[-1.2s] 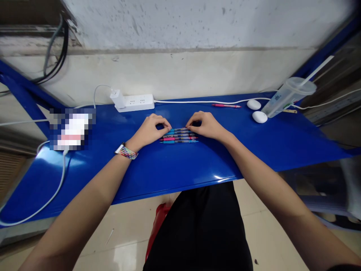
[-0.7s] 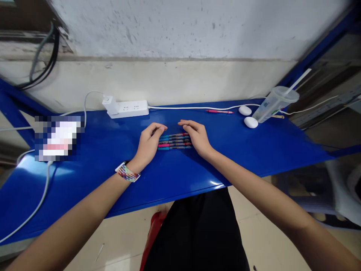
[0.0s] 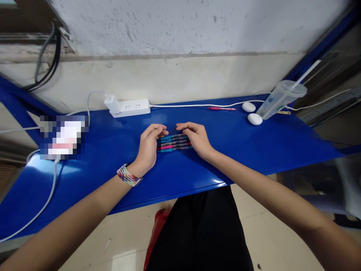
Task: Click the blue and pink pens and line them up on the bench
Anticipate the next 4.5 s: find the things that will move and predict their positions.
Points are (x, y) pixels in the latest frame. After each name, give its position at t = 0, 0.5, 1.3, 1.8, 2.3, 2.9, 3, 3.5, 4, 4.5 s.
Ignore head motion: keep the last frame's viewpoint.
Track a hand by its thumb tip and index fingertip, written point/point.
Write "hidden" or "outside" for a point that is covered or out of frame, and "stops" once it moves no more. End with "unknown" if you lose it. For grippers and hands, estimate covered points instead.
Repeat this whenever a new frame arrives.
blue click pen: (175, 149) (174, 155) (179, 158) (173, 120) (174, 122) (175, 122) (175, 121) (173, 118) (172, 118) (173, 112)
left hand: (162, 128)/(165, 130) (163, 134)/(166, 136) (174, 161)/(180, 158) (167, 127)/(172, 124) (166, 127)/(169, 123) (166, 128)/(171, 123) (166, 128)/(170, 120) (162, 124)/(165, 121) (155, 116)/(152, 129) (153, 116)/(154, 113)
right hand: (184, 131)/(177, 131) (182, 140)/(175, 143) (184, 161)/(179, 162) (183, 120)/(183, 119) (184, 119)/(184, 120) (185, 118)/(184, 118) (185, 118)/(184, 117) (186, 116)/(186, 115) (188, 117)/(188, 114) (195, 111)/(193, 111)

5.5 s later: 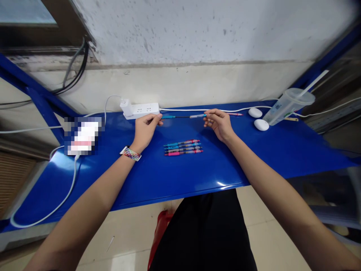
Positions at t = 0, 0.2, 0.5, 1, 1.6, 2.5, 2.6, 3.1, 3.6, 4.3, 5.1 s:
blue click pen: (183, 117) (183, 117) (183, 117) (183, 124) (182, 123) (184, 121) stops
left hand: (161, 114)/(161, 123) (161, 114)/(161, 123) (161, 114)/(162, 124) (169, 120)/(163, 136) (174, 126)/(173, 115) (176, 126)/(176, 122) stops
right hand: (206, 116)/(206, 114) (207, 116)/(207, 114) (207, 116)/(207, 114) (196, 126)/(197, 123) (197, 123)/(197, 122) (203, 117)/(193, 117) (204, 117)/(194, 116) (203, 119)/(196, 116) (201, 117)/(193, 115) stops

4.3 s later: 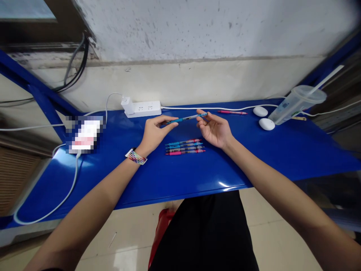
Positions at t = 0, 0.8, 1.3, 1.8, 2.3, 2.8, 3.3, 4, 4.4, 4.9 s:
blue click pen: (187, 118) (187, 119) (188, 118) (188, 118) (187, 118) (188, 119) (187, 119) (185, 132) (185, 140) (185, 140)
left hand: (179, 124)/(178, 119) (179, 124)/(179, 119) (179, 124)/(178, 120) (179, 125)/(178, 120) (181, 125)/(179, 121) (180, 125)/(180, 121) (180, 125)/(180, 121) (179, 132)/(180, 132) (178, 139)/(179, 140) (179, 136)/(178, 139)
right hand: (205, 113)/(198, 112) (206, 115)/(196, 113) (207, 111)/(194, 112) (206, 111)/(194, 112) (206, 112)/(196, 112) (206, 113)/(197, 114) (207, 112)/(199, 113) (196, 131)/(194, 130) (196, 137)/(194, 138) (196, 137)/(193, 138)

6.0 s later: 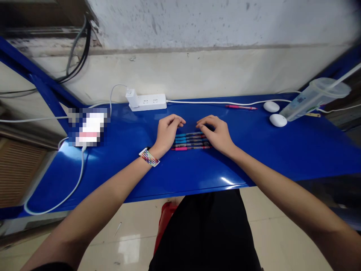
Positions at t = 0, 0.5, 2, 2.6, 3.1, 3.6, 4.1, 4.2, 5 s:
pink click pen: (191, 148) (191, 148) (189, 149) (194, 118) (192, 118) (192, 116) (192, 115) (193, 115) (194, 109)
left hand: (179, 119)/(185, 124) (177, 118)/(165, 129) (181, 118)/(182, 121) (186, 120)/(186, 120) (183, 115)/(184, 121) (180, 111)/(180, 125) (184, 116)/(182, 115) (183, 115)/(179, 121) (175, 111)/(175, 109)
right hand: (200, 125)/(197, 129) (204, 126)/(201, 130) (192, 150)/(194, 150) (207, 114)/(207, 117) (204, 117)/(203, 115) (209, 114)/(207, 113) (209, 112)/(208, 111) (209, 112)/(209, 112) (219, 101)/(219, 108)

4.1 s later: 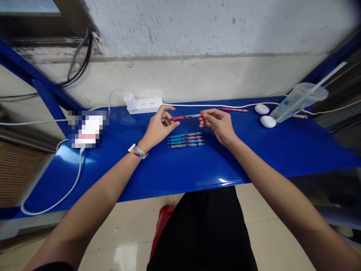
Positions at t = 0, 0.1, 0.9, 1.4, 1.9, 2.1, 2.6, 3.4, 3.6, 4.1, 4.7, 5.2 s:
pink click pen: (187, 117) (187, 117) (189, 111) (189, 112) (191, 111) (191, 111) (188, 117) (188, 116) (187, 116) stops
left hand: (179, 118)/(177, 118) (178, 117)/(175, 123) (170, 113)/(171, 111) (171, 111)/(170, 116) (169, 110)/(169, 114) (169, 110)/(169, 115) (176, 114)/(173, 126) (179, 120)/(177, 104) (179, 121)/(178, 110) (179, 120)/(178, 119) (179, 122)/(180, 119) (180, 122)/(179, 122)
right hand: (202, 114)/(202, 114) (202, 114)/(202, 114) (212, 104)/(212, 111) (213, 102)/(214, 111) (215, 102)/(216, 109) (215, 101)/(216, 109) (203, 111)/(204, 116) (203, 112)/(203, 116) stops

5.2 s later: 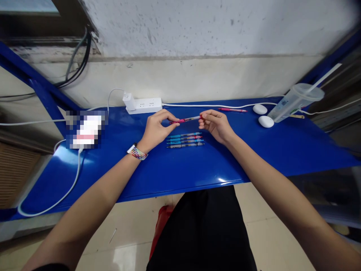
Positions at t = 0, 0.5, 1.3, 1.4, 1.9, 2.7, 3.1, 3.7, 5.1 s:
pink click pen: (188, 119) (187, 116) (188, 116) (188, 116) (188, 116) (188, 115) (189, 115) (188, 115) (186, 130)
left hand: (179, 122)/(179, 122) (179, 121)/(176, 117) (180, 122)/(177, 117) (180, 123)/(177, 117) (181, 122)/(177, 117) (181, 122)/(178, 118) (182, 122)/(178, 118) (178, 115)/(177, 121) (177, 129)/(176, 132)
right hand: (202, 114)/(201, 115) (205, 113)/(199, 111) (208, 110)/(200, 108) (206, 111)/(201, 109) (207, 109)/(197, 109) (206, 111)/(198, 106) (204, 112)/(199, 105) (203, 109)/(200, 111) (199, 129)/(194, 130)

